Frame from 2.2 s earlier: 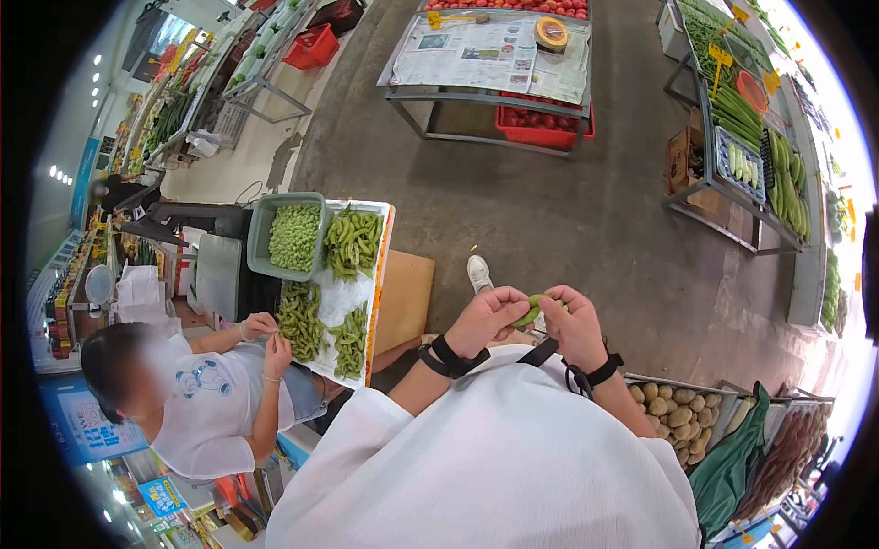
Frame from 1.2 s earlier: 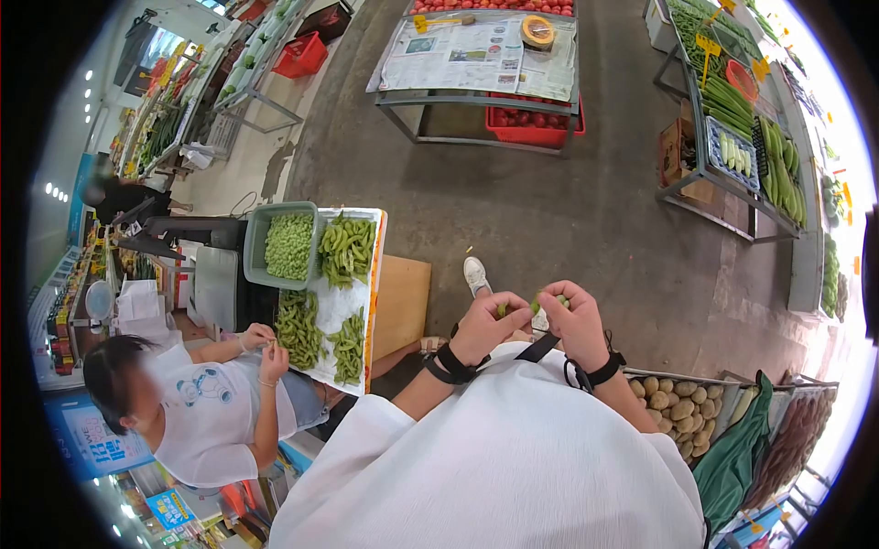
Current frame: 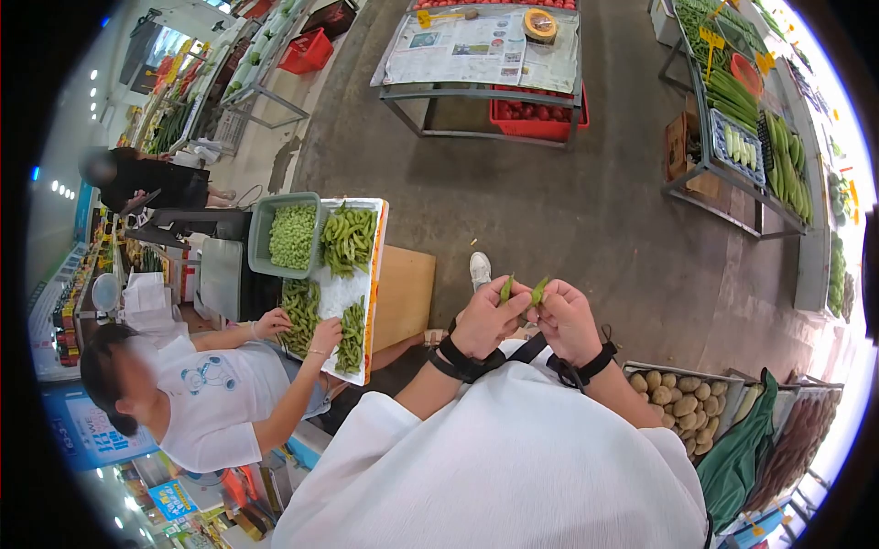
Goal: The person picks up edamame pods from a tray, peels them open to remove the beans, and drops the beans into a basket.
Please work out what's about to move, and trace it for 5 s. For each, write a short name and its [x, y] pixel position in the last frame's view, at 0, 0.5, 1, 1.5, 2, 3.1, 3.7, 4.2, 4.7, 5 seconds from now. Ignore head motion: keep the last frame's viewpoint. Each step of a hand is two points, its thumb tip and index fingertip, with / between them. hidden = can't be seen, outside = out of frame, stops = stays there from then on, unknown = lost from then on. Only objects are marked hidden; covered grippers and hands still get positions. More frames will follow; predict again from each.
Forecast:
green edamame pod: [536, 292] [505, 301] [465, 311] [459, 331] [441, 350] [423, 334] [430, 337] [426, 333] [435, 339] [410, 321]
left hand: [525, 297]/[526, 295] [514, 307]/[511, 301] [462, 314]/[467, 313] [447, 344]/[448, 333] [430, 361]/[430, 351] [422, 344]/[423, 339] [420, 347]/[423, 337] [420, 340]/[426, 338] [425, 356]/[429, 339] [400, 333]/[402, 321]
right hand: [542, 294]/[545, 297] [524, 302]/[524, 305] [479, 314]/[480, 317] [455, 334]/[456, 333] [455, 347]/[448, 346] [429, 346]/[429, 342] [439, 345]/[440, 340] [430, 345]/[432, 342] stops

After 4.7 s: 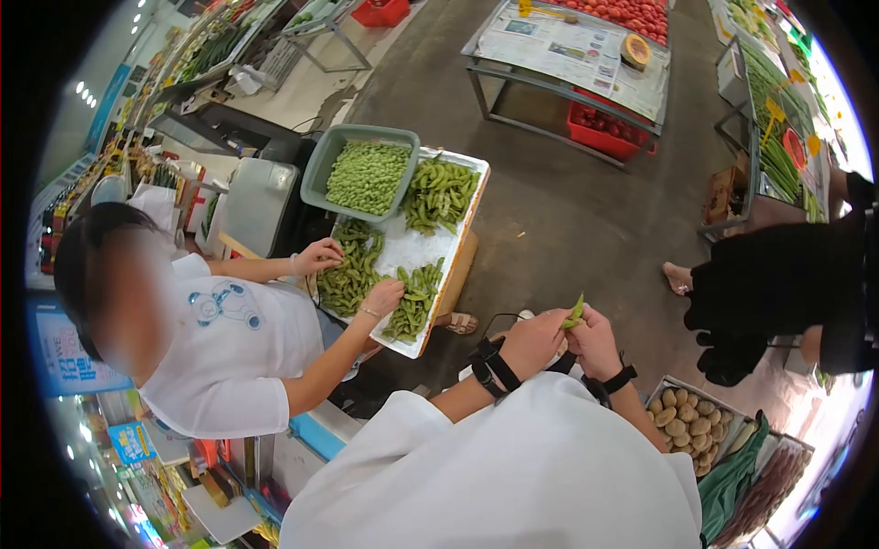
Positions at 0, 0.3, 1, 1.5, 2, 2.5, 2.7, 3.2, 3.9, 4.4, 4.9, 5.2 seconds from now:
green edamame pod: [574, 314] [548, 292] hidden hidden hidden hidden hidden hidden hidden hidden hidden hidden
green edamame pod: hidden hidden hidden hidden [569, 306] [567, 325] [569, 326] [575, 324] [580, 324] [576, 326] [586, 318] [585, 319]
handful of shelled edamame beans: hidden hidden [590, 330] [573, 309] [581, 322] [588, 337] [590, 335] hidden hidden hidden [590, 347] [592, 341]
left hand: [562, 331]/[571, 313] [533, 302]/[538, 290] [409, 216]/[414, 219] [553, 315]/[559, 281] [559, 319]/[564, 308] [558, 332]/[556, 328] [559, 332]/[558, 330] [571, 328]/[571, 325] [566, 322]/[565, 324] [575, 332]/[577, 325] [569, 327]/[572, 319] [570, 326]/[575, 318]
right hand: [568, 321]/[566, 317] [569, 318]/[561, 313] [586, 309]/[579, 305] [554, 303]/[551, 304] [575, 316]/[571, 316] [573, 329]/[571, 328] [572, 329]/[573, 330] [581, 327]/[582, 326] [574, 323]/[573, 328] [580, 328]/[578, 326] stops

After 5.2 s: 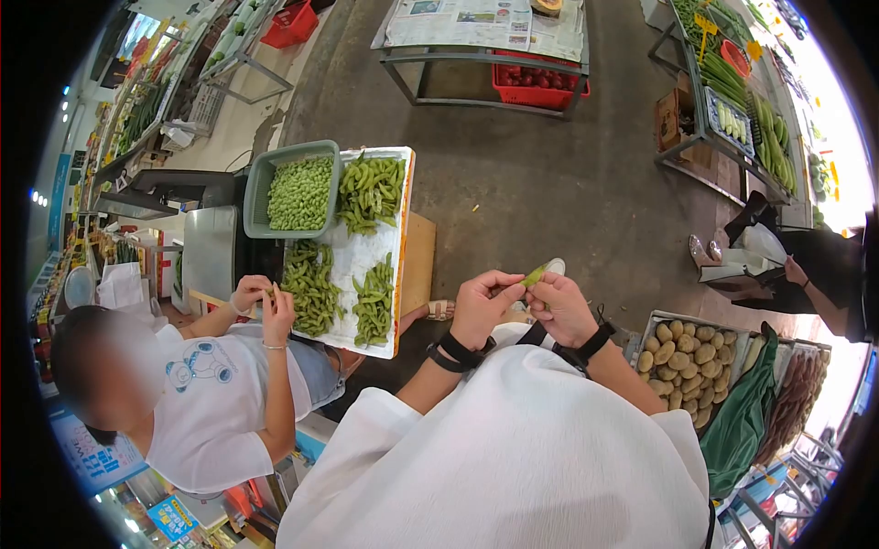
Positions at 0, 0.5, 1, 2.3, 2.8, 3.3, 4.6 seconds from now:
green edamame pod: [533, 277] [532, 277] [514, 284] hidden hidden hidden hidden
green edamame pod: hidden hidden hidden hidden hidden [503, 282] [512, 304]
handful of shelled edamame beans: [547, 299] [549, 289] hidden [542, 299] [521, 310] [527, 294] [536, 299]
left hand: [518, 289]/[522, 280] [521, 293]/[521, 283] [500, 282]/[501, 289] [358, 239]/[360, 239] [410, 245]/[412, 228] [486, 273]/[490, 259] [501, 306]/[501, 303]
right hand: [531, 286]/[531, 285] [531, 289]/[533, 291] [528, 279]/[524, 275] [534, 282]/[524, 278] [511, 286]/[506, 294] [504, 293]/[504, 294] [516, 303]/[519, 298]

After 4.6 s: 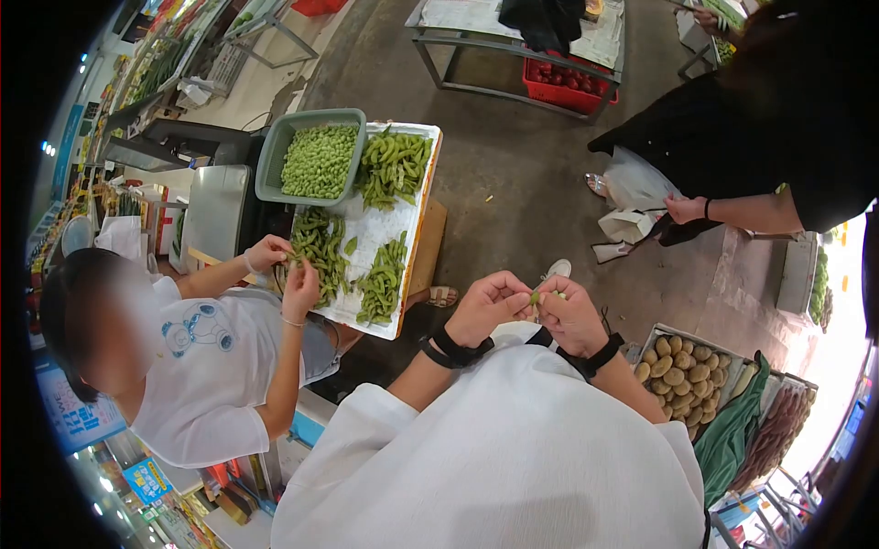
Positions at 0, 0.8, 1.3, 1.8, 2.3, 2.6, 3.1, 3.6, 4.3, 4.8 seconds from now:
handful of shelled edamame beans: [560, 295] [561, 293] [572, 295] [572, 288] [571, 281] [558, 276] [514, 224] hidden hidden hidden
left hand: [525, 298]/[525, 295] [527, 287]/[533, 286] [532, 292]/[523, 287] [532, 284]/[529, 279] [418, 230]/[417, 226] [368, 190]/[366, 186] [445, 250]/[454, 245] [414, 276]/[422, 269] [395, 250]/[368, 247] [402, 257]/[388, 247]
right hand: [540, 297]/[544, 292] [540, 293]/[543, 294] [549, 290]/[545, 282] [550, 285]/[542, 284] [570, 258]/[561, 266] [555, 259]/[545, 255] [503, 207]/[492, 210] [336, 145]/[333, 165] [535, 233]/[528, 240] [556, 258]/[549, 264]

